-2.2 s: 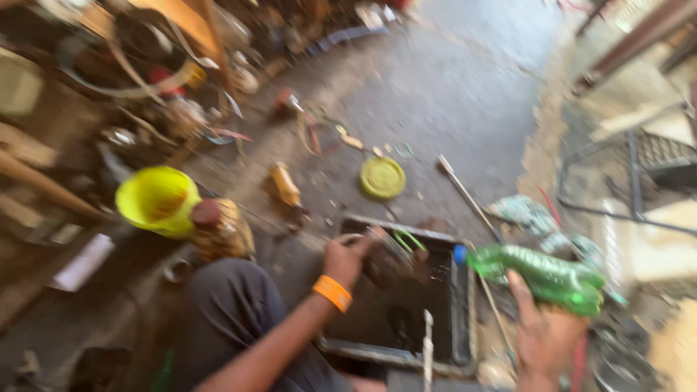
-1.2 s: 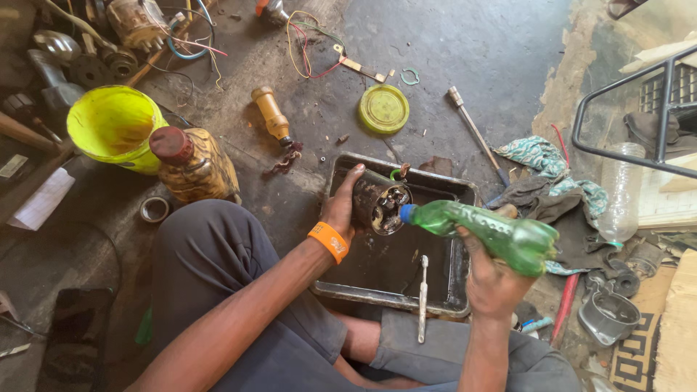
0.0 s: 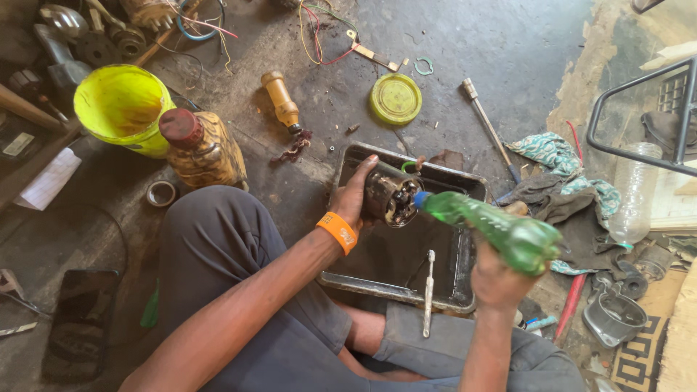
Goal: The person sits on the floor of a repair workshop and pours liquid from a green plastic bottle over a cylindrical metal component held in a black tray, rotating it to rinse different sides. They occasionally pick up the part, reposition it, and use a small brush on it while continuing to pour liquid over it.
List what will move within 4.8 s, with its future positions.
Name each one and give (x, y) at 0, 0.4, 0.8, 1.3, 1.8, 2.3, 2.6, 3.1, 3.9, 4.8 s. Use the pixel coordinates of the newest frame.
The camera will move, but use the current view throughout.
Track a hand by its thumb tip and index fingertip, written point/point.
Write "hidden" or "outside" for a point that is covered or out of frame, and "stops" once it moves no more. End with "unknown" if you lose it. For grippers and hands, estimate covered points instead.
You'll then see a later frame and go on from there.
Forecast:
green plastic bottle with blue cap: (495, 226) (509, 225) (514, 226) (521, 224) (521, 217) (518, 214) (521, 217) (553, 197) (495, 218) (529, 214)
cylindrical metal motor housing with green wire: (391, 195) (395, 201) (395, 197) (394, 196) (397, 193) (434, 171) (398, 165) (396, 185) (394, 189) (392, 180)
left hand: (373, 159)/(382, 180) (387, 168)/(389, 187) (382, 164)/(386, 187) (382, 163)/(387, 184) (391, 163)/(381, 173) (465, 180)/(427, 114) (417, 152)/(387, 120) (386, 151)/(387, 163) (379, 153)/(385, 173) (410, 169)/(382, 150)
right hand: (473, 221)/(487, 210) (481, 217)/(508, 213) (488, 218)/(510, 210) (494, 216)/(520, 211) (494, 211)/(517, 201) (506, 223)/(511, 209) (504, 226)/(517, 210) (527, 195)/(567, 181) (472, 213)/(491, 205) (506, 219)/(534, 203)

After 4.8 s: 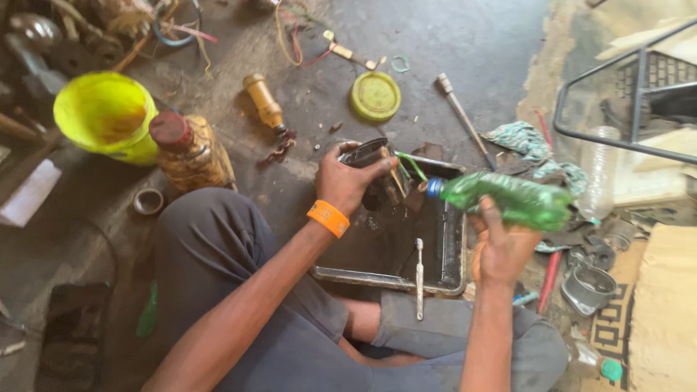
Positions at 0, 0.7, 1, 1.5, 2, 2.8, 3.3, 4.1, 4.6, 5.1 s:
green plastic bottle with blue cap: (506, 198) (541, 242) (524, 235) (539, 214) (526, 229) (487, 239) (476, 239) (508, 226) (505, 215) (548, 210)
cylindrical metal motor housing with green wire: (377, 174) (393, 200) (398, 205) (395, 208) (383, 201) (381, 185) (384, 185) (382, 180) (388, 180) (422, 212)
left hand: (394, 162)/(365, 146) (410, 179)/(376, 169) (415, 185)/(378, 176) (404, 184)/(373, 180) (397, 177)/(364, 168) (380, 157)/(370, 167) (379, 156)/(371, 170) (387, 154)/(356, 153) (415, 190)/(375, 143) (432, 246)/(415, 181)
right hand: (486, 204)/(511, 188) (517, 237)/(557, 231) (503, 228)/(536, 217) (516, 213)/(551, 207) (504, 223)/(539, 218) (462, 231)/(493, 228) (454, 232)/(478, 228) (484, 223)/(504, 210) (487, 225)/(503, 205) (520, 203)/(564, 195)

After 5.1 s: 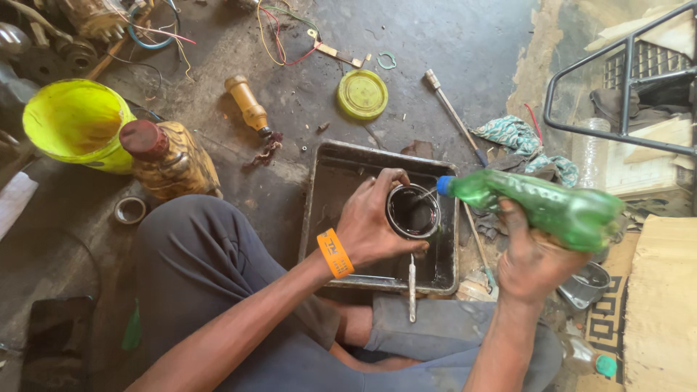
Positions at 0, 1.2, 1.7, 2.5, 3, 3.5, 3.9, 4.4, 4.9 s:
green plastic bottle with blue cap: (539, 206) (491, 223) (508, 229) (505, 227) (502, 233) (495, 236) (496, 232) (539, 234) (528, 227)
cylindrical metal motor housing with green wire: (413, 211) (404, 217) (403, 209) (406, 219) (410, 229) (409, 228) (408, 223) (398, 204) (382, 195)
left hand: (424, 245)/(405, 180) (413, 242)/(406, 181) (411, 230)/(402, 187) (412, 246)/(397, 195) (414, 254)/(409, 205) (415, 253)/(413, 202) (415, 249)/(403, 195) (416, 220)/(377, 173) (393, 172)/(351, 173)
right hand: (511, 200)/(554, 190) (465, 220)/(489, 205) (483, 222)/(513, 213) (478, 220)/(503, 222) (476, 224)/(497, 227) (467, 228)/(491, 228) (469, 224)/(495, 222) (510, 223)/(557, 210) (500, 216)/(555, 199)

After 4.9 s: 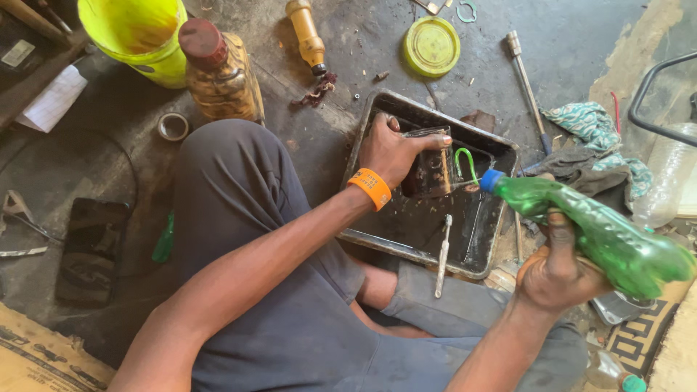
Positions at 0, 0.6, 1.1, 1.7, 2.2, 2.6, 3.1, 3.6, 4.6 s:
green plastic bottle with blue cap: (588, 229) (567, 220) (545, 187) (537, 187) (515, 200) (538, 191) (545, 200) (553, 205) (551, 206)
cylindrical metal motor housing with green wire: (427, 163) (429, 162) (424, 166) (423, 165) (425, 165) (425, 165) (436, 151) (460, 155) (400, 166)
left hand: (446, 141)/(399, 134) (432, 128)/(410, 140) (431, 146)/(387, 128) (416, 124)/(399, 136) (404, 129)/(405, 145) (418, 137)/(391, 140) (431, 159)/(393, 122) (431, 173)/(401, 126) (382, 124)/(380, 134)
right hand: (559, 211)/(629, 204) (532, 204)/(584, 201) (535, 183)/(539, 163) (531, 163)/(545, 154) (497, 195)/(511, 187) (524, 196)/(533, 181) (538, 207)/(541, 193) (547, 210)/(547, 197) (545, 212)/(546, 200)

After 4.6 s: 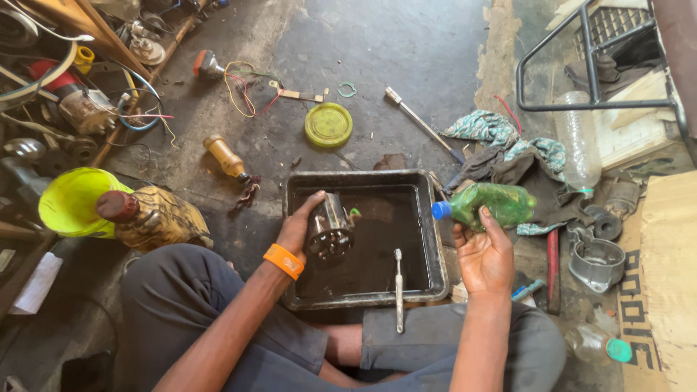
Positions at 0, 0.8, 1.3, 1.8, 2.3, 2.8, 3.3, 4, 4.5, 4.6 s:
green plastic bottle with blue cap: (489, 205) (489, 204) (525, 201) (529, 200) (541, 207) (527, 203) (466, 199) (412, 214) (398, 244) (396, 250)
cylindrical metal motor housing with green wire: (329, 226) (334, 230) (325, 197) (298, 187) (312, 210) (332, 211) stops
left hand: (320, 196)/(327, 203) (345, 211)/(331, 203) (329, 215)/(305, 135) (334, 206)/(354, 183) (344, 230)/(355, 210) (389, 242)/(392, 225) (449, 255)/(425, 235) (413, 228)/(399, 196) (388, 254)/(395, 234) (394, 261)/(392, 241)
right hand: (486, 213)/(484, 201) (484, 211)/(482, 199) (522, 209)/(516, 196) (529, 207)/(518, 194) (540, 216)/(535, 203) (530, 208)/(520, 200) (469, 202)/(461, 196) (426, 233)/(419, 231) (405, 231)/(414, 233) (404, 232)/(413, 243)

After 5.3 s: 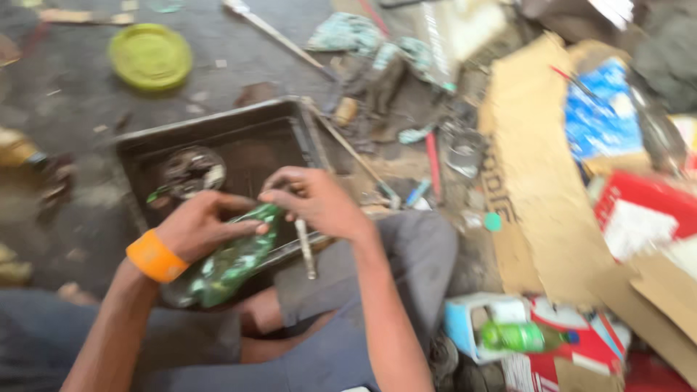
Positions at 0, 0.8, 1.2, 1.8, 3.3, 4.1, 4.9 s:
green plastic bottle with blue cap: (234, 259) (184, 277) (180, 283) (250, 268) (358, 202) (435, 172) (418, 204)
left hand: (262, 231)/(261, 219) (198, 248)/(205, 242) (214, 244)/(223, 251) (285, 237)/(286, 235) (367, 223)/(366, 209) (444, 157)/(445, 174) (476, 223)/(470, 223)
right hand: (266, 194)/(270, 200) (238, 209)/(248, 225) (247, 219)/(248, 216) (311, 226)/(293, 200) (481, 266)/(492, 255) (421, 224)/(423, 221) (428, 213)/(434, 205)

